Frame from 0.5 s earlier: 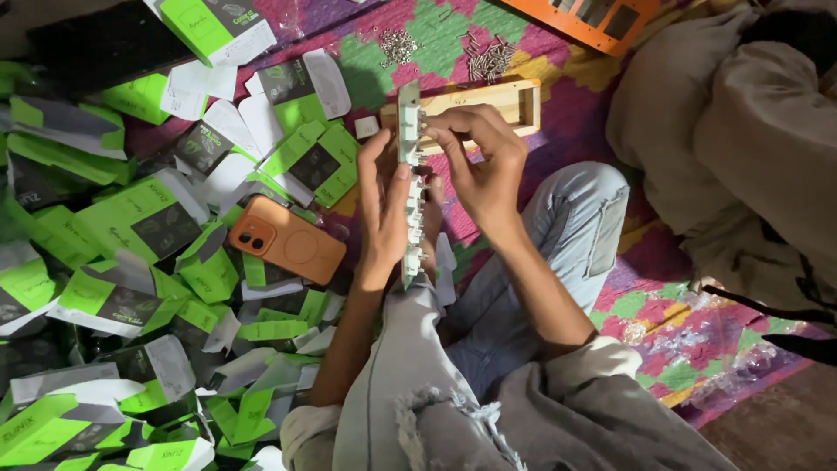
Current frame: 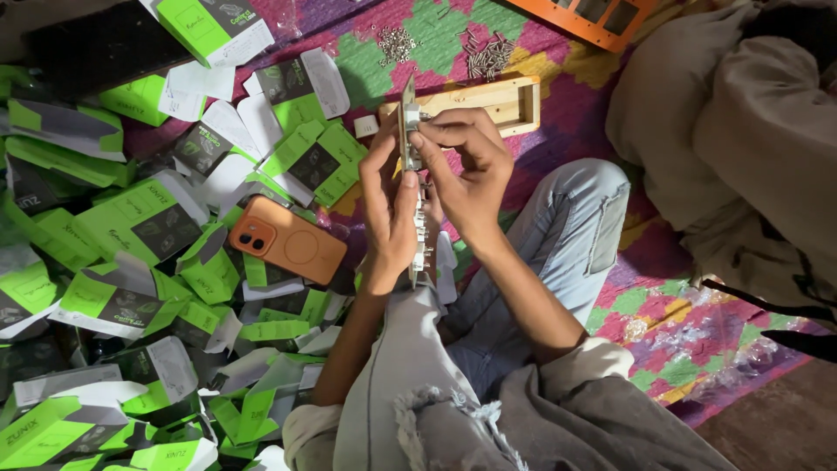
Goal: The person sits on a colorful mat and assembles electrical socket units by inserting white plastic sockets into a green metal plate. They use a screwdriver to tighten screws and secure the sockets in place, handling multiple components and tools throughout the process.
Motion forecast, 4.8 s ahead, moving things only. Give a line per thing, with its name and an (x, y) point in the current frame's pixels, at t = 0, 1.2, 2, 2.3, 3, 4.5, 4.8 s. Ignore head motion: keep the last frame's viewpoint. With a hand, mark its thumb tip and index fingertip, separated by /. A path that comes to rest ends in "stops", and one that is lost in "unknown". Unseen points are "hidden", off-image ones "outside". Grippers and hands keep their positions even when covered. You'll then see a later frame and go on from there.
green plate with white sockets: (415, 183) (420, 188) (416, 184) (416, 185) (424, 187) (436, 191) (435, 190)
left hand: (409, 176)/(393, 138) (418, 180)/(403, 144) (412, 177)/(397, 142) (415, 178)/(399, 140) (420, 183)/(411, 149) (435, 180)/(422, 142) (433, 180)/(420, 141)
right hand: (419, 140)/(424, 129) (434, 140)/(442, 121) (416, 139)/(435, 130) (416, 140)/(433, 139) (429, 138)/(440, 123) (455, 110)/(435, 77) (453, 113)/(430, 75)

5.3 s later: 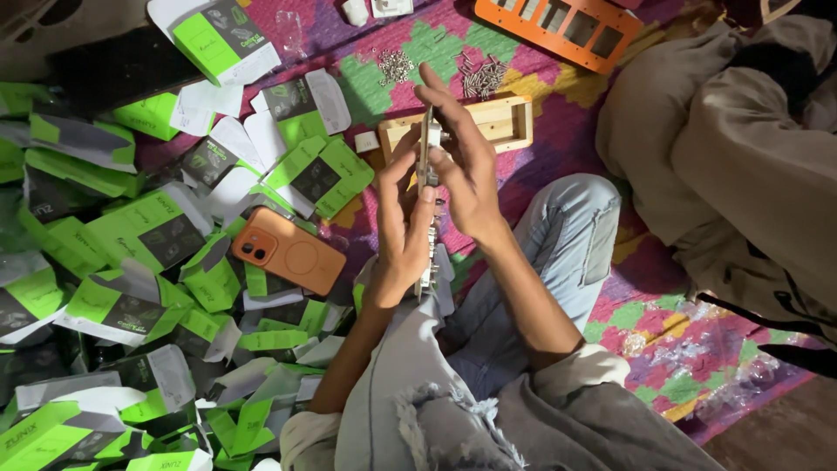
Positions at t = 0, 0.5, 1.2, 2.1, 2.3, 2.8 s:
green plate with white sockets: (429, 199) (426, 200) (427, 199) (430, 178) (439, 177) (436, 166)
left hand: (429, 190)/(414, 153) (425, 191)/(411, 152) (428, 191)/(415, 150) (462, 199)/(459, 157) (458, 203)/(416, 134) (373, 197)/(354, 166)
right hand: (437, 151)/(421, 98) (432, 146)/(421, 95) (437, 128)/(424, 93) (472, 141)/(473, 100) (503, 136)/(504, 99) (515, 151)/(526, 128)

